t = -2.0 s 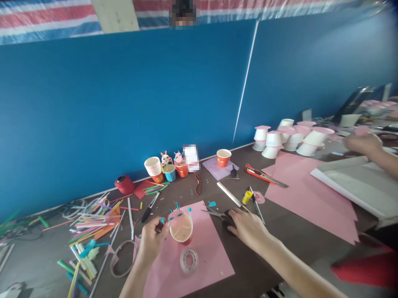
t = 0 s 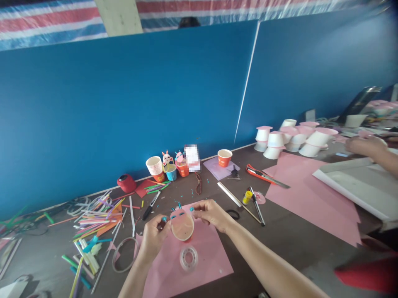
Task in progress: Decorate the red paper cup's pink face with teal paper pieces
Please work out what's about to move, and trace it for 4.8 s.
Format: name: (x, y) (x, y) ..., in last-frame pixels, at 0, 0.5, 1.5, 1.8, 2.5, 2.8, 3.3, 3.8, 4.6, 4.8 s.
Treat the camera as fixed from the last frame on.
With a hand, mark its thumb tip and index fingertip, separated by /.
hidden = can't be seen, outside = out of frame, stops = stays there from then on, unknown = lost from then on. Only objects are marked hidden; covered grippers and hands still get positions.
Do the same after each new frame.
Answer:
left hand: (170, 223)/(170, 223) (170, 223)/(171, 222) (172, 222)/(172, 223) (172, 221)/(173, 225) (175, 220)/(174, 227) (174, 222)/(174, 227) (174, 221)/(174, 228) (175, 221)/(180, 217) (176, 220)/(180, 222) (175, 219)/(173, 228)
right hand: (193, 212)/(190, 210) (192, 212)/(189, 211) (175, 214)/(179, 216) (175, 213)/(179, 216) (180, 212)/(184, 214) (185, 219)/(187, 218) (188, 221)/(186, 216) (190, 222)/(186, 215) (191, 221)/(187, 213) (194, 217)/(190, 205)

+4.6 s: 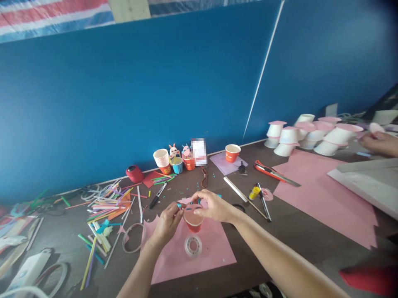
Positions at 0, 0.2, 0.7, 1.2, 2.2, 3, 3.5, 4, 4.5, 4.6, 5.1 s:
red paper cup with pink face: (193, 218) (193, 217) (192, 213) (192, 210) (193, 209) (194, 208) (194, 207) (193, 209) stops
left hand: (182, 210)/(185, 212) (181, 209)/(179, 217) (179, 205)/(179, 214) (181, 203)/(183, 210) (184, 210)/(184, 202) (178, 208)/(182, 212) (181, 209)/(183, 213) (183, 209)/(184, 215) (181, 210)/(184, 215) (179, 210)/(184, 214) (180, 212)/(183, 217)
right hand: (197, 211)/(193, 203) (200, 208)/(196, 196) (197, 226)/(191, 195) (193, 220)/(193, 198) (191, 216)/(193, 196) (192, 213)/(195, 196) (193, 214)/(195, 196) (192, 215)/(195, 196) (191, 219)/(192, 199) (191, 219)/(191, 199) (191, 219)/(192, 202)

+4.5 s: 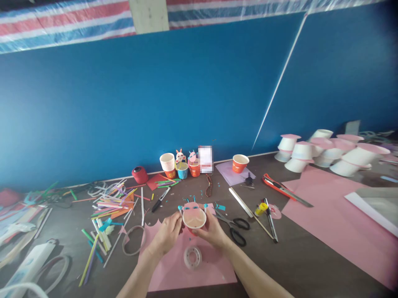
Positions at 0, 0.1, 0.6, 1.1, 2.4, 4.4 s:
left hand: (183, 218)/(186, 224) (182, 218)/(186, 222) (182, 220)/(185, 226) (183, 218)/(185, 210) (189, 223)/(183, 206) unknown
right hand: (193, 229)/(195, 208) (193, 230)/(195, 208) (193, 229)/(195, 211) (193, 229)/(196, 211) (192, 227)/(195, 200) (197, 219)/(198, 206)

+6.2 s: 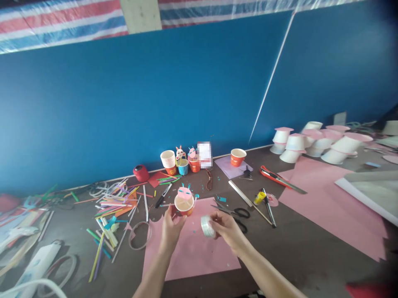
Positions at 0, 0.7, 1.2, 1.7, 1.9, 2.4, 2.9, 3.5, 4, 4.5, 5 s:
roll of clear tape: (208, 227) (202, 224) (201, 230) (200, 239) (199, 234) (201, 232) (201, 234) (201, 233) (204, 235) (207, 246) (206, 248)
left hand: (186, 214)/(179, 203) (200, 233)/(201, 224) (195, 235)/(200, 228) (194, 234)/(200, 229) (191, 231)/(199, 232) (193, 233)/(198, 230) (196, 232)/(200, 232) (197, 233)/(198, 231) (196, 233)/(199, 228) (197, 242)/(202, 244) (194, 241)/(200, 244)
right hand: (208, 220)/(209, 221) (209, 223)/(207, 217) (206, 228)/(204, 221) (205, 239)/(193, 231) (206, 236)/(199, 225) (209, 232)/(198, 224) (206, 233)/(195, 226) (206, 233)/(195, 228) (208, 232)/(198, 223) (209, 240)/(201, 237) (207, 243)/(198, 239)

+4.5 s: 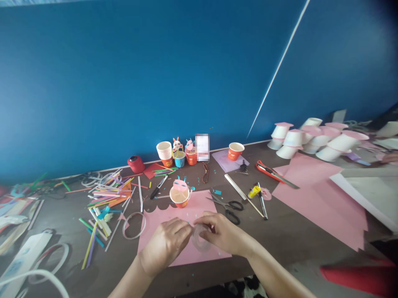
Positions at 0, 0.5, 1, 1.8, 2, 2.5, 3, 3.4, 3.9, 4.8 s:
roll of clear tape: (201, 238) (200, 240) (199, 240) (200, 242) (200, 245) (198, 234) (195, 225) (194, 231) (194, 229) (194, 235)
left hand: (191, 234)/(196, 235) (188, 232)/(194, 236) (188, 234)/(191, 239) (187, 239)/(189, 243) (186, 243)/(187, 247) (187, 228)/(189, 226) (189, 228)/(189, 224) (190, 229)/(190, 228) (190, 228)/(191, 227) (184, 220)/(190, 228)
right hand: (202, 232)/(194, 228) (201, 235)/(191, 231) (201, 235)/(193, 234) (202, 238)/(192, 234) (203, 242)/(192, 240) (198, 231)/(188, 224) (197, 224)/(191, 219) (200, 228)/(190, 224) (199, 227)/(190, 224) (203, 231)/(196, 220)

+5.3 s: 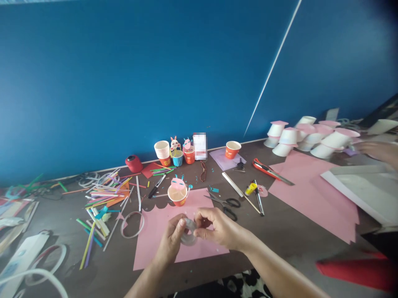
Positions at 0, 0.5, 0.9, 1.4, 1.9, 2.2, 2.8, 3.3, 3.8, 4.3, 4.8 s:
roll of clear tape: (188, 232) (188, 232) (188, 232) (188, 234) (190, 242) (188, 239) (189, 244) (186, 241) stops
left hand: (186, 218)/(189, 231) (185, 216)/(190, 229) (184, 216)/(188, 230) (183, 216)/(188, 231) (188, 220)/(192, 238) (186, 217)/(191, 232) (191, 223)/(194, 238) (188, 221)/(189, 238) (188, 220)/(187, 237) (184, 221)/(185, 238) (188, 223)/(189, 238)
right hand: (196, 233)/(198, 228) (195, 234)/(194, 226) (195, 233)/(196, 229) (197, 223)/(195, 224) (203, 232)/(203, 232) (203, 229)/(198, 226) (204, 233)/(202, 234) (210, 234)/(206, 234) (202, 233)/(198, 232) (202, 231)/(196, 229) (202, 234)/(199, 235)

